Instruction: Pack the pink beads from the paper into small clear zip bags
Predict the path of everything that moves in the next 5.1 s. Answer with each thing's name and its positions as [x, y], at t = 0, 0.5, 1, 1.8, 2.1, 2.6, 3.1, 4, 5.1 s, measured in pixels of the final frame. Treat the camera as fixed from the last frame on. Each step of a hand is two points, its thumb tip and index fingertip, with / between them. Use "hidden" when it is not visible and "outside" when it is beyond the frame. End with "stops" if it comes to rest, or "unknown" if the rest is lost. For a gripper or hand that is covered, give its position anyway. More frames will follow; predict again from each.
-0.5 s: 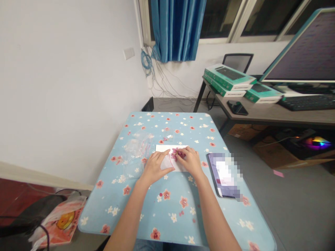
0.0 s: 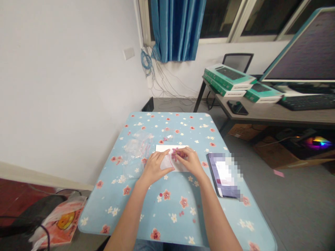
small clear zip bag: [166, 162] [165, 160] [163, 159] [168, 163] [168, 163] [169, 163] [169, 163] [169, 164] [175, 140]
right hand: [176, 155]/[175, 152] [173, 161]/[171, 158] [177, 155]/[176, 153] [175, 155]/[177, 157] [176, 154]/[178, 158] [174, 155]/[175, 158] [172, 157]/[173, 158] [174, 156]/[175, 159] [180, 143]/[180, 144]

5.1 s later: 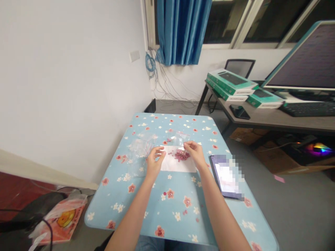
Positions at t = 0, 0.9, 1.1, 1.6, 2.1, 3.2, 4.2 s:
small clear zip bag: hidden hidden hidden hidden [149, 159] [151, 162] [166, 161]
left hand: [165, 152]/[164, 149] [169, 155]/[169, 153] [169, 155]/[169, 152] [169, 155]/[169, 153] [169, 155]/[169, 153] [155, 173]/[157, 156] [171, 167]/[166, 158]
right hand: [184, 144]/[184, 146] [183, 145]/[182, 141] [181, 145]/[180, 141] [184, 141]/[183, 138] [195, 152]/[193, 150] [192, 157]/[188, 152] [191, 155]/[191, 157]

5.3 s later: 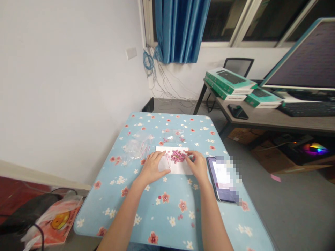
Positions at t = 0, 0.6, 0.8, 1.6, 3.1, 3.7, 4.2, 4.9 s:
right hand: [187, 156]/[185, 153] [187, 157]/[184, 155] [187, 157]/[185, 156] [178, 156]/[176, 155] [187, 156]/[185, 156] [187, 157]/[186, 155] [183, 156]/[181, 155] [188, 158]/[186, 156]

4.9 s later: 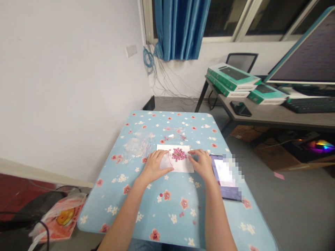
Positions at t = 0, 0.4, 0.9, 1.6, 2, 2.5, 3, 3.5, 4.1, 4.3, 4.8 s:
right hand: [189, 156]/[188, 154] [187, 158]/[187, 157] [187, 158]/[187, 158] [186, 156]/[186, 157] [172, 160]/[171, 160] [189, 156]/[187, 153] [186, 154]/[185, 154] [172, 159]/[170, 158] [177, 156]/[175, 153] stops

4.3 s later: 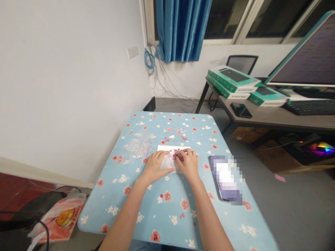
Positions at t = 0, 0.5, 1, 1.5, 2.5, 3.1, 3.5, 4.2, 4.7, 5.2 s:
left hand: [172, 170]/[170, 154] [172, 170]/[171, 153] [172, 170]/[170, 153] [172, 169]/[170, 153] [164, 151]/[168, 155] [167, 153]/[170, 157] [171, 157]/[171, 160] [167, 155]/[171, 160] [164, 154]/[170, 161] [166, 156]/[168, 163]

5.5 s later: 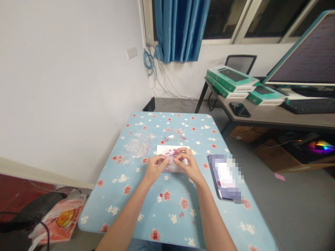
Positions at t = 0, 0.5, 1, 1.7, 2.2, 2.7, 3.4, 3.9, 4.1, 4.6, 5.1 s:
small clear zip bag: [169, 165] [170, 167] [170, 167] [166, 164] [165, 157] [182, 132] stops
left hand: [169, 158]/[170, 163] [171, 161]/[170, 167] [170, 159]/[169, 168] [160, 154]/[167, 163] [155, 151]/[162, 150] [160, 152]/[162, 153] [163, 154]/[164, 155] [166, 157]/[167, 157] [152, 155]/[151, 153] [139, 158]/[131, 146] [145, 165]/[139, 151]
right hand: [174, 159]/[175, 162] [171, 161]/[171, 163] [172, 159]/[172, 164] [169, 163]/[169, 162] [171, 160]/[172, 163] [185, 135]/[185, 137] [189, 143]/[188, 141] [188, 152]/[186, 150] [189, 153]/[186, 151] [189, 153]/[186, 151] [190, 158]/[186, 156]

